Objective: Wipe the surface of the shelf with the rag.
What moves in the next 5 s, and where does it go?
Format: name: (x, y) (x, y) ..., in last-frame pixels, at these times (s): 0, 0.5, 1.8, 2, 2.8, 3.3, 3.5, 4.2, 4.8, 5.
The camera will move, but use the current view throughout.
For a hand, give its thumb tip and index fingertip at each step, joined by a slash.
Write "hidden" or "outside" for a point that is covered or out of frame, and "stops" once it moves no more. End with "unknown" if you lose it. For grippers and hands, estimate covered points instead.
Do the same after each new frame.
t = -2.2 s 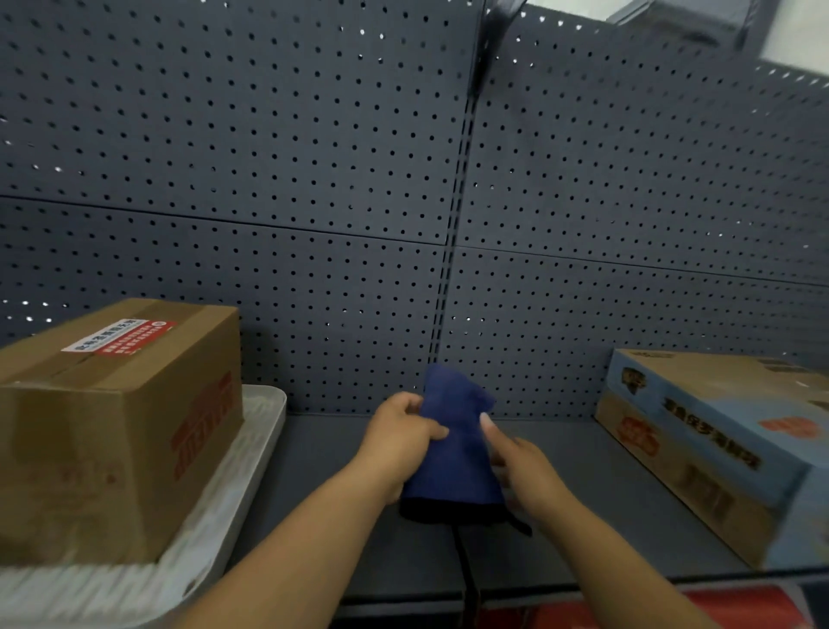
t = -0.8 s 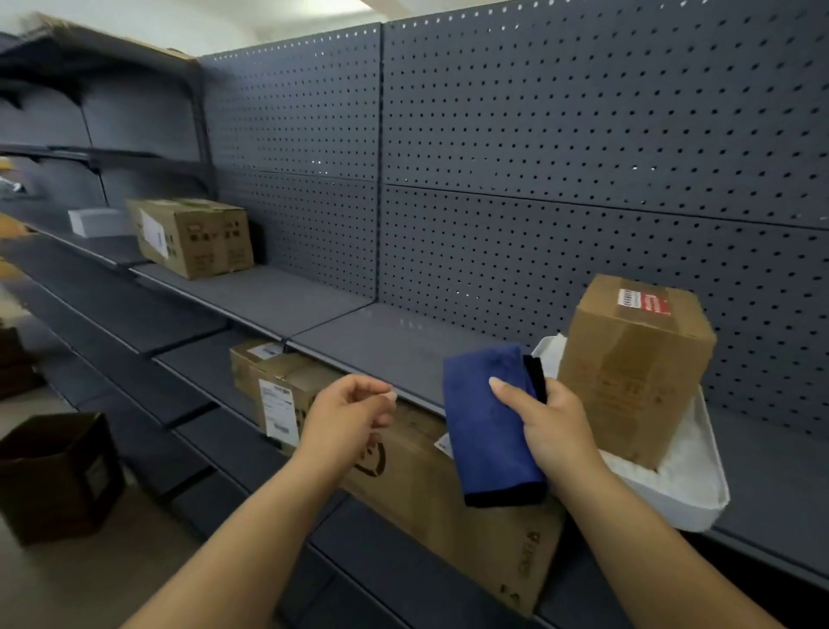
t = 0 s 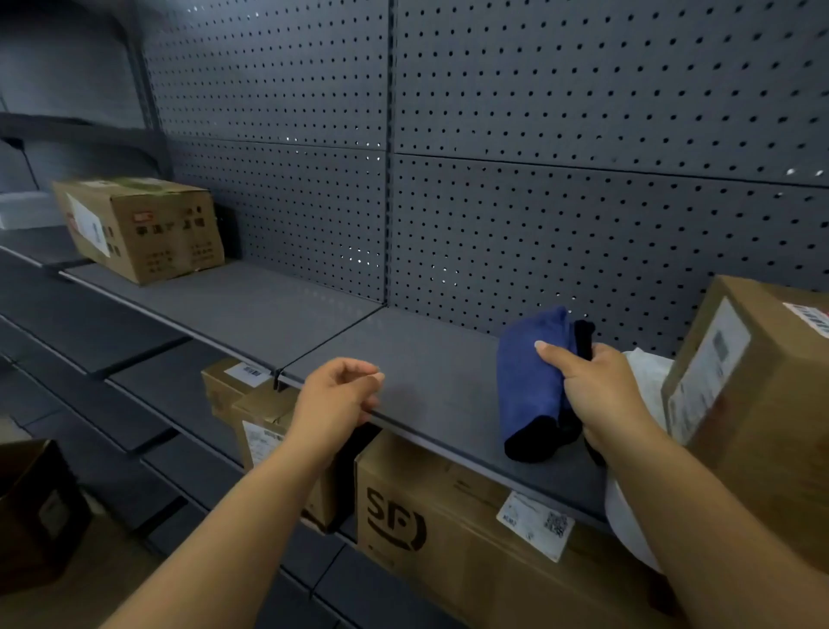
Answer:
blue rag with black trim: (534, 385) (600, 377) (353, 362) (319, 344) (378, 380) (552, 413) (549, 403) (415, 333) (350, 326) (372, 333)
left hand: (377, 375)/(378, 372) (390, 339)/(388, 339) (304, 335)/(317, 326) (301, 335)/(314, 327) (301, 334)/(315, 326) (323, 335)/(332, 325) (330, 331)/(340, 322) (329, 325)/(344, 317) stops
right hand: (536, 341)/(550, 344) (596, 339)/(622, 346) (346, 346)/(358, 356) (315, 344)/(324, 353) (380, 385)/(383, 390) (561, 389)/(562, 403) (560, 384)/(560, 398) (412, 322)/(419, 331) (356, 332)/(355, 336) (376, 338)/(378, 344)

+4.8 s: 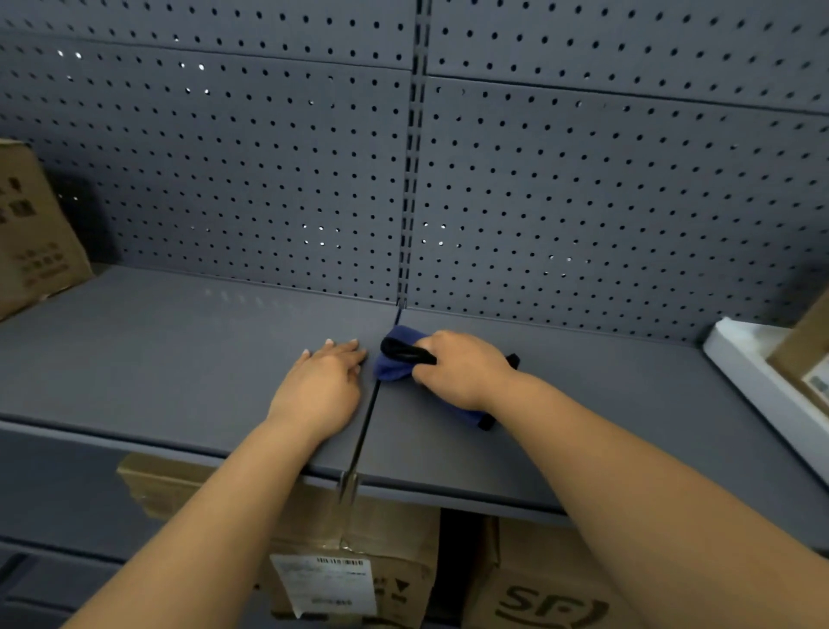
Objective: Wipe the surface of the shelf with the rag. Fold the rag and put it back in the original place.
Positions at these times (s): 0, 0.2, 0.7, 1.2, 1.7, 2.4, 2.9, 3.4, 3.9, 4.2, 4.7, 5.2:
blue rag with black trim: (409, 361) (448, 365) (636, 370) (643, 356) (517, 342) (399, 341) (409, 429) (601, 535) outside outside outside outside
left hand: (351, 362)/(365, 339) (354, 361)/(365, 340) (370, 355)/(374, 342) (366, 347)/(366, 327) (345, 355)/(345, 333) (317, 363)/(327, 357) (344, 379)/(353, 360) (499, 387)/(524, 415) (804, 482)/(793, 455) outside outside outside
right hand: (418, 367)/(428, 377) (455, 371)/(465, 381) (627, 354)/(637, 366) (650, 341)/(656, 351) (514, 319)/(521, 333) (403, 349)/(407, 356) (417, 439)/(408, 446) (587, 529)/(598, 540) outside outside outside outside

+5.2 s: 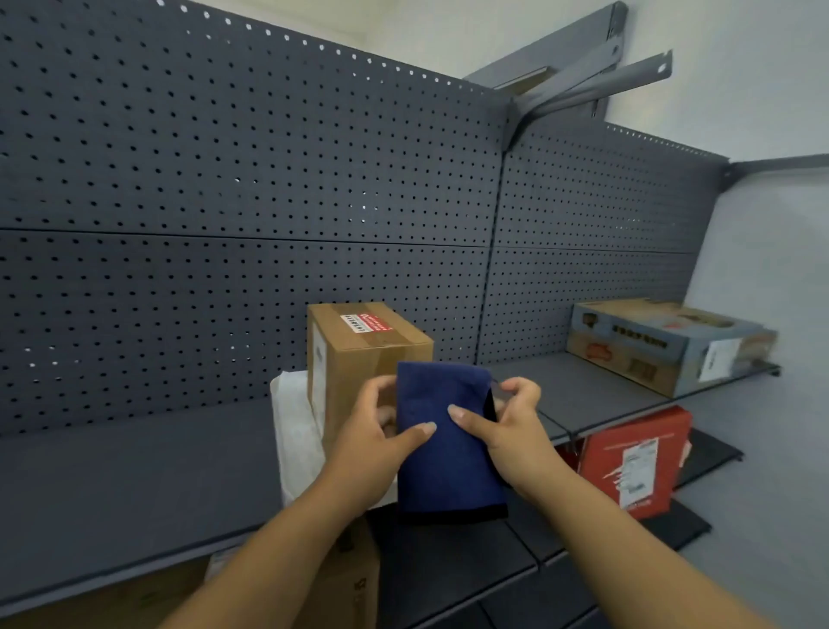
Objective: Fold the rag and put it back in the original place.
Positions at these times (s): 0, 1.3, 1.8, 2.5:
blue rag with black trim: (448, 441) (501, 375) (464, 388) (459, 385)
left hand: (433, 422)/(412, 380) (486, 372)/(475, 346) (450, 384)/(433, 362) (449, 365)/(441, 359)
right hand: (452, 407)/(490, 384) (509, 376)/(492, 346) (472, 388)/(453, 361) (459, 363)/(452, 351)

